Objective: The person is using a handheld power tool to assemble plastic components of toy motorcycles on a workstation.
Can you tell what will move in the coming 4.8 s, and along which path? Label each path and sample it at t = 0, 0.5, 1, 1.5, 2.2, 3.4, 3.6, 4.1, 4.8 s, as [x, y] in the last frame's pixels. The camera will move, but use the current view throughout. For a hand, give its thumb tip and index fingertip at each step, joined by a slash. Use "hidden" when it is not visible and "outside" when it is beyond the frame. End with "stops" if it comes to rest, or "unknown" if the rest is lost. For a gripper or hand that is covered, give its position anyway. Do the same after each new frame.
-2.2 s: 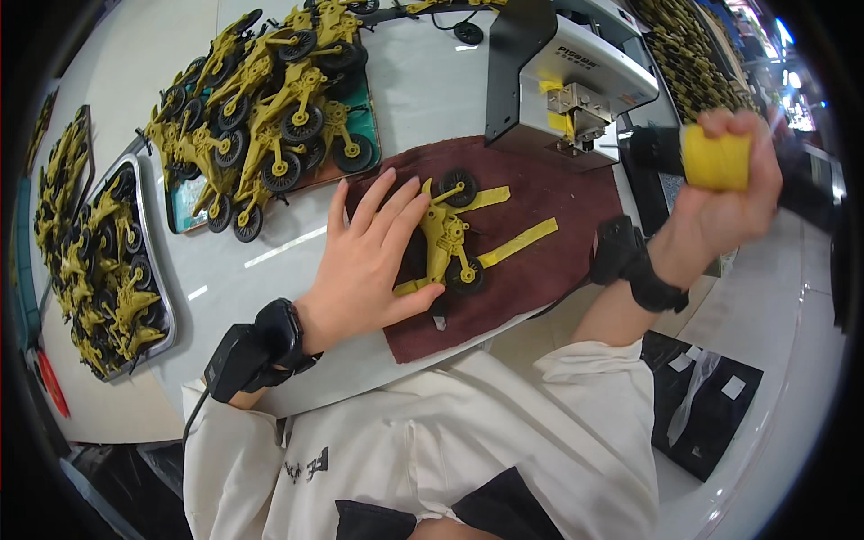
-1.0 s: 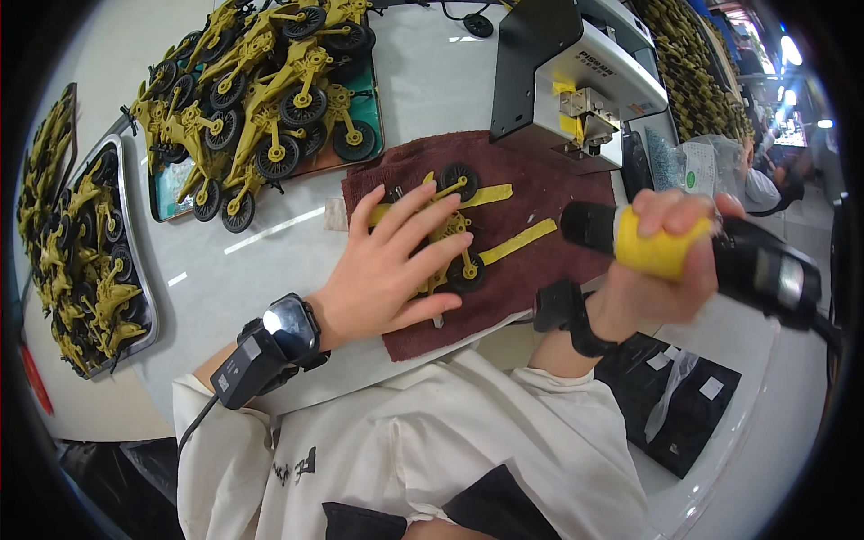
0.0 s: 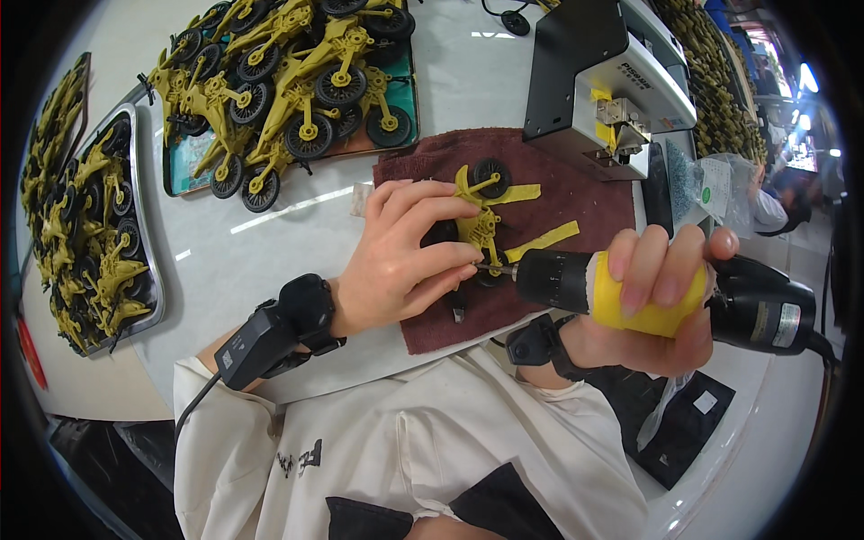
black electric screwdriver with yellow grip: [668, 294] [670, 298] [684, 276] [650, 212] [733, 155] [666, 257] [664, 266] stops
left hand: [458, 270]/[470, 259] [462, 278]/[476, 265] [477, 288]/[487, 221] [471, 295]/[479, 238] [456, 297]/[492, 234] [467, 267]/[448, 226] [459, 258]/[455, 228] [455, 255]/[449, 243] [468, 266]/[469, 199]
right hand: [700, 335]/[732, 226] [704, 340]/[734, 239] [706, 299]/[745, 199] [627, 201]/[661, 130] [754, 132]/[771, 116] [710, 306]/[750, 185] [718, 327]/[751, 206] [716, 331]/[759, 203] [710, 318]/[757, 193]

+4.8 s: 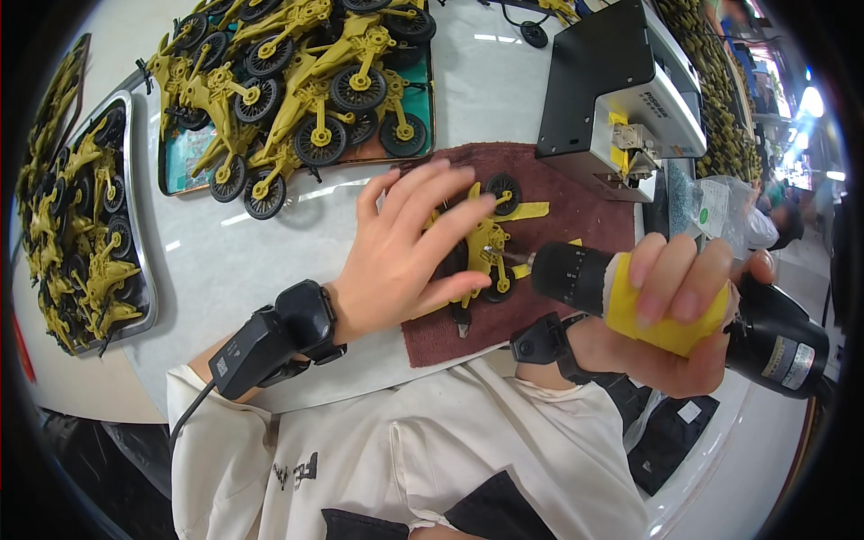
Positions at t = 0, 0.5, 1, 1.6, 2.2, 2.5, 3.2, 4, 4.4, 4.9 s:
black electric screwdriver with yellow grip: [678, 308] [651, 248] [663, 274] [670, 288] [675, 292] [680, 295] [678, 293] [671, 279] [642, 230] [761, 223]
left hand: [476, 282]/[484, 217] [479, 292]/[484, 194] [474, 274]/[469, 222] [462, 267]/[468, 250] [466, 266]/[472, 243] [467, 269]/[473, 244] [468, 270]/[476, 247] [477, 307]/[488, 195] [474, 302]/[487, 196] [467, 297]/[495, 194]
right hand: [714, 354]/[767, 243] [646, 260]/[704, 147] [703, 318]/[746, 198] [719, 333]/[754, 219] [726, 336]/[755, 231] [731, 338]/[756, 238] [732, 337]/[754, 236] [664, 295]/[734, 186] [627, 228]/[650, 119] [823, 267]/[803, 188]

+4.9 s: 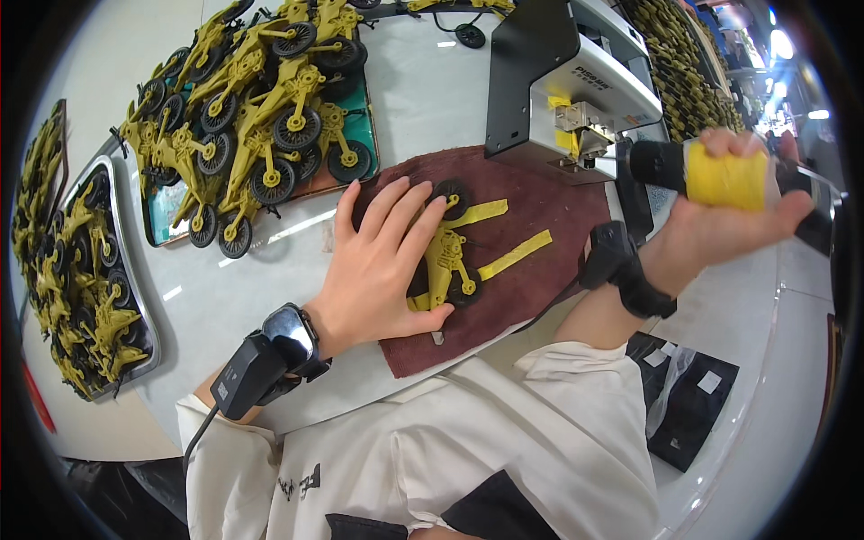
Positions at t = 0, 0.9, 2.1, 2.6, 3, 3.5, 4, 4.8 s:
black electric screwdriver with yellow grip: [732, 178] [612, 154] [725, 162] [636, 343] [619, 325] [612, 324] [611, 309] [612, 332]
right hand: [810, 211]/[773, 129] [712, 189]/[600, 69] [808, 195]/[747, 115] [679, 440]/[675, 274] [662, 422]/[638, 257] [643, 424]/[613, 268] [644, 410]/[621, 187] [587, 389]/[657, 250]

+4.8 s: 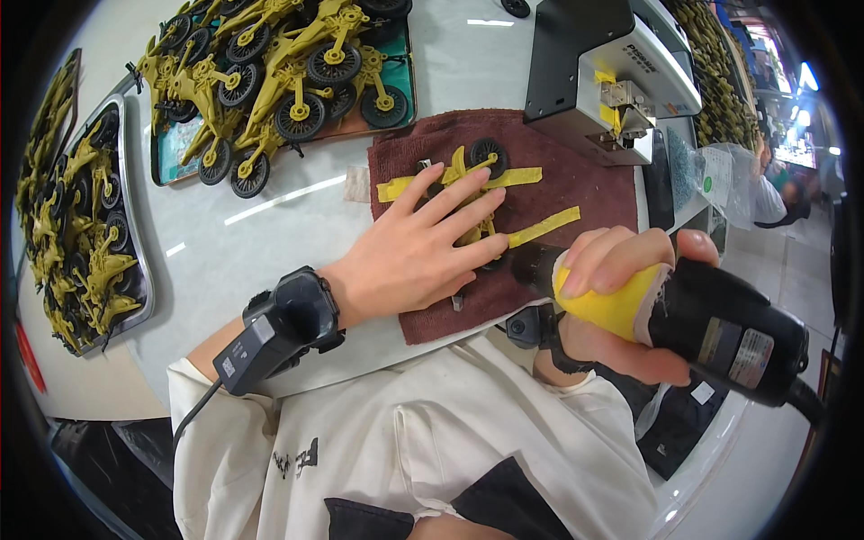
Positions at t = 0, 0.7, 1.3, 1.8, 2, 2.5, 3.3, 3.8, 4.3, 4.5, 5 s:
black electric screwdriver with yellow grip: [655, 306] [651, 297] [715, 291] [728, 258] [658, 341] [621, 323] [668, 205] [664, 207] [663, 189] [660, 191] [662, 182]
yellow toy motorcycle: [471, 209] [468, 212] [468, 209] [473, 212] [471, 212] [473, 210] [93, 235] hidden hidden hidden hidden
yellow toy motorcycle: [203, 78] [203, 78] [203, 78] [203, 78] [203, 78] [203, 78] [203, 78] [203, 78] [210, 83] [211, 81] [457, 215]
left hand: [462, 275]/[505, 242] [457, 275]/[483, 248] [458, 268]/[489, 242] [458, 268]/[475, 166] [454, 269]/[473, 170] [457, 262]/[473, 165] [143, 286]/[67, 236] [111, 187]/[60, 120] [224, 115]/[199, 36] [222, 117]/[206, 37] [413, 278]/[467, 158]
right hand: [621, 367]/[705, 225] [629, 392]/[699, 221] [741, 371]/[756, 243] [786, 326]/[768, 182] [681, 453]/[718, 269] [616, 434]/[612, 241] [665, 185]/[684, 153] [639, 188]/[680, 146] [640, 171]/[674, 135] [625, 173]/[662, 132] [632, 165]/[664, 125]

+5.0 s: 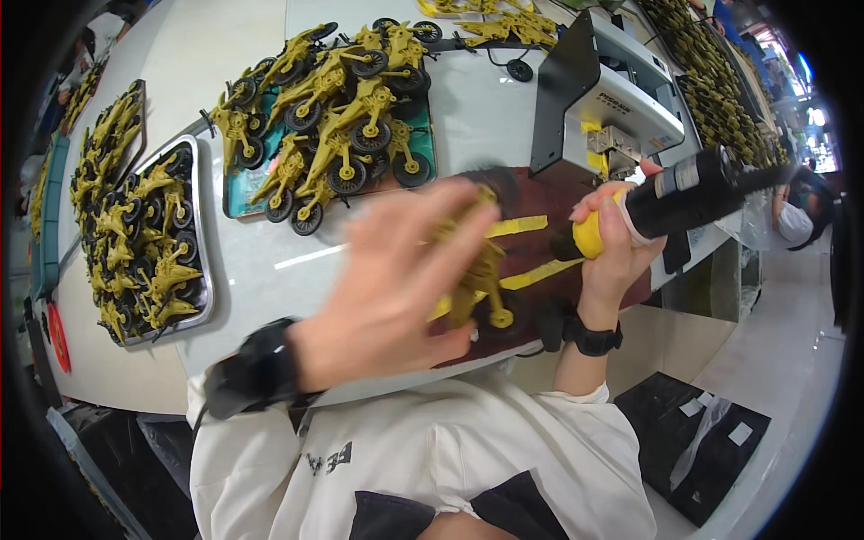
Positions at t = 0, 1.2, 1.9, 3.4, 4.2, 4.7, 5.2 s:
black electric screwdriver with yellow grip: [641, 212] [658, 291] [612, 234] [585, 214] [563, 201] [730, 158] [635, 186]
yellow toy motorcycle: [470, 256] [489, 261] stops
left hand: [429, 304]/[462, 207] [477, 302]/[486, 216] stops
right hand: [608, 201]/[642, 160] [694, 394]/[714, 198] [641, 269]/[620, 154] [593, 255]/[575, 132] [558, 242]/[549, 131] [769, 137]/[750, 112] [677, 193]/[638, 111]

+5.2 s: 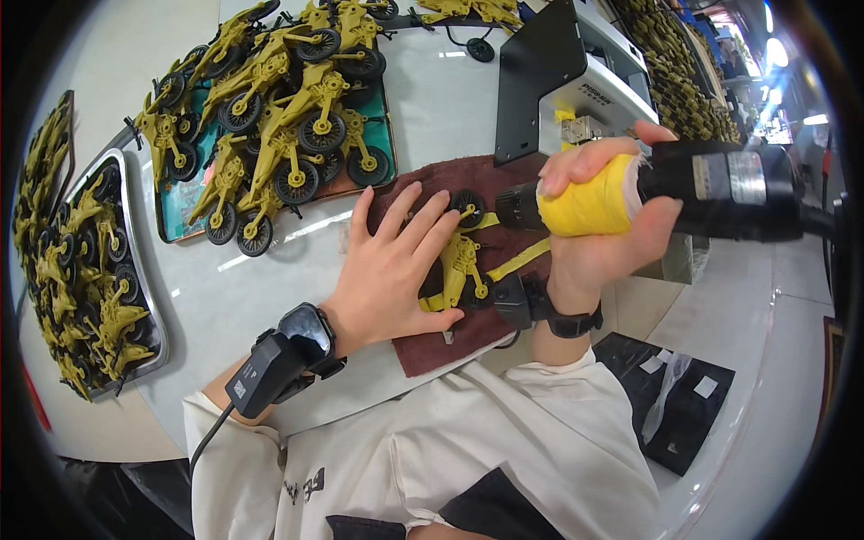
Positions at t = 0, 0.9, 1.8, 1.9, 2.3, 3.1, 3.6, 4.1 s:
black electric screwdriver with yellow grip: [637, 196] [729, 222] [633, 336] [618, 316] [610, 321] [661, 307] [589, 340] [604, 342]
right hand: [687, 213]/[639, 114] [772, 249]/[751, 159] [631, 407]/[659, 257] [634, 384]/[640, 246] [610, 394]/[610, 265] [676, 361]/[699, 223] [601, 419]/[592, 256] [624, 386]/[634, 273]

